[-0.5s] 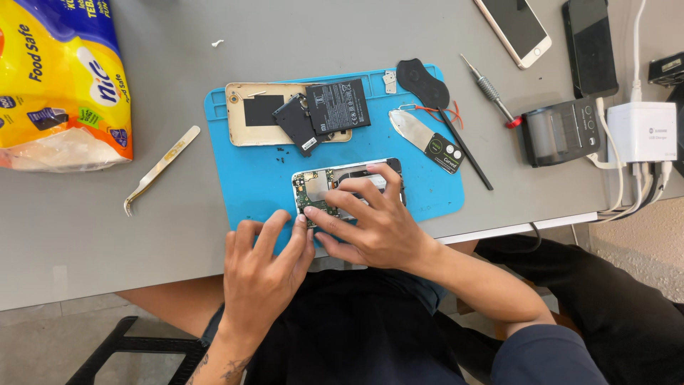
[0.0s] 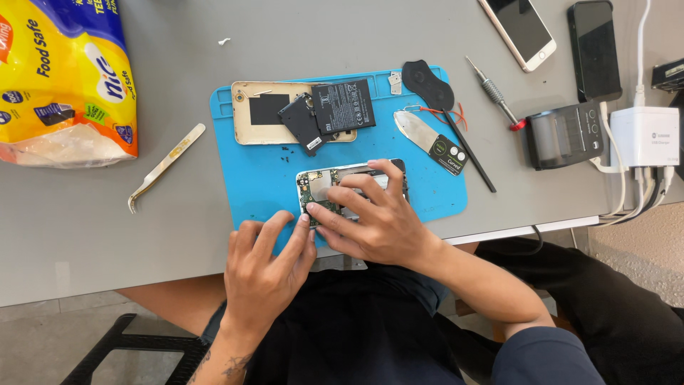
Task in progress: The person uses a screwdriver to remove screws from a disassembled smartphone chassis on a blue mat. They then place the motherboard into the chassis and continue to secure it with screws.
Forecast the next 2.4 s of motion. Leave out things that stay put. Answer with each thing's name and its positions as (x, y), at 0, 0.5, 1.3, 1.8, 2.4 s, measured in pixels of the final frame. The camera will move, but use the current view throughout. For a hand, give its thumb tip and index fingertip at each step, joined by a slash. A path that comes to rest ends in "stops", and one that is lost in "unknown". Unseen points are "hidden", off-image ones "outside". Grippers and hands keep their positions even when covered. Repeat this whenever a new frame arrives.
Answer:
right hand: (318, 220)/(313, 210) (314, 224)/(311, 208) (316, 233)/(314, 213) (349, 208)/(348, 192) (327, 224)/(337, 189)

